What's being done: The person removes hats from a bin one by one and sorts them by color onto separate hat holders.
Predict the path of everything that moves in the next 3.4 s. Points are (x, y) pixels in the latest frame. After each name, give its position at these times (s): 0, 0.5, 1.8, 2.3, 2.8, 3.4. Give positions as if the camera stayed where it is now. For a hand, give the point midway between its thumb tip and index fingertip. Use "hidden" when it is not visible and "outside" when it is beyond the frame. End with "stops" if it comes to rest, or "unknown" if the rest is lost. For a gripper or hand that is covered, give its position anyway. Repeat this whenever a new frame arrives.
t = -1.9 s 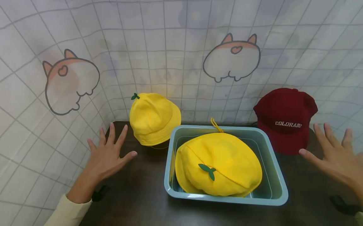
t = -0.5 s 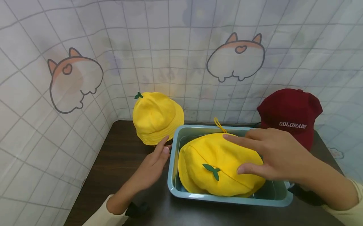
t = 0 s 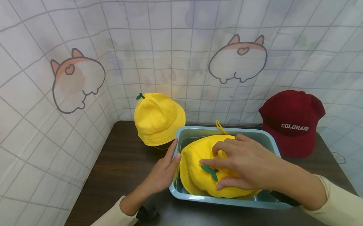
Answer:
yellow bucket hat with green sprout: (220, 166) (221, 166) (230, 159) (223, 140) (205, 120) (180, 93)
right hand: (207, 173) (210, 166) (232, 131) (226, 110) (208, 88) (181, 59)

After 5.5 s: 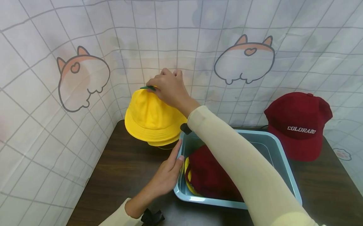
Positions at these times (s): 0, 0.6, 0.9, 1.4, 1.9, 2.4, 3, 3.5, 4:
yellow bucket hat with green sprout: (154, 115) (158, 119) (159, 118) (159, 118) (159, 118) (160, 117) (161, 119) (162, 121) (163, 122)
left hand: (182, 146) (182, 146) (179, 141) (129, 117) (126, 118) (135, 123) (136, 125) (139, 128) (140, 128)
right hand: (147, 90) (151, 95) (155, 87) (191, 84) (191, 105) (187, 114) (188, 117) (188, 120) (190, 122)

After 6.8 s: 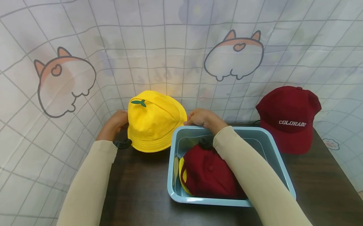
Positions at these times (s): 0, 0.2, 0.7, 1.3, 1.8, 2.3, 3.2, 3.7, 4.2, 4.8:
dark red Colorado baseball cap: (211, 173) (211, 173) (211, 173) (211, 173) (211, 173) (211, 173) (211, 173) (223, 172) (223, 171) (230, 163)
left hand: (133, 117) (132, 118) (132, 120) (130, 114) (120, 105) (158, 129) (175, 146) stops
right hand: (186, 124) (186, 125) (187, 126) (190, 119) (204, 110) (205, 151) (210, 174) (215, 172) (220, 161) (234, 141)

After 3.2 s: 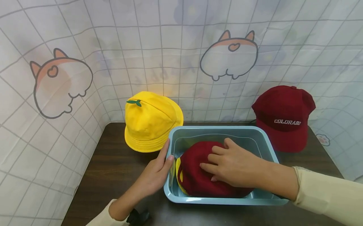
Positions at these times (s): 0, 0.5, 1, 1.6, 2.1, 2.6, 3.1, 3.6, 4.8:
dark red Colorado baseball cap: (216, 171) (214, 168) (214, 167) (218, 158) (234, 129) (275, 97) (302, 83) (306, 87) (285, 114)
right hand: (206, 172) (211, 171) (216, 159) (229, 139) (257, 107) (308, 57) (336, 35) (333, 53) (299, 86)

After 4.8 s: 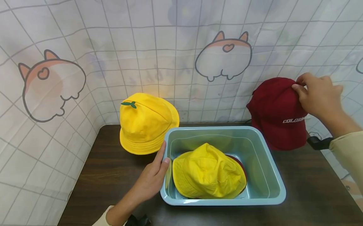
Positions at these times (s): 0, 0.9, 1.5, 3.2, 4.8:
left hand: (168, 148) (168, 148) (175, 134) (250, 100) unknown
right hand: (292, 85) (288, 89) (319, 89) (294, 133) unknown

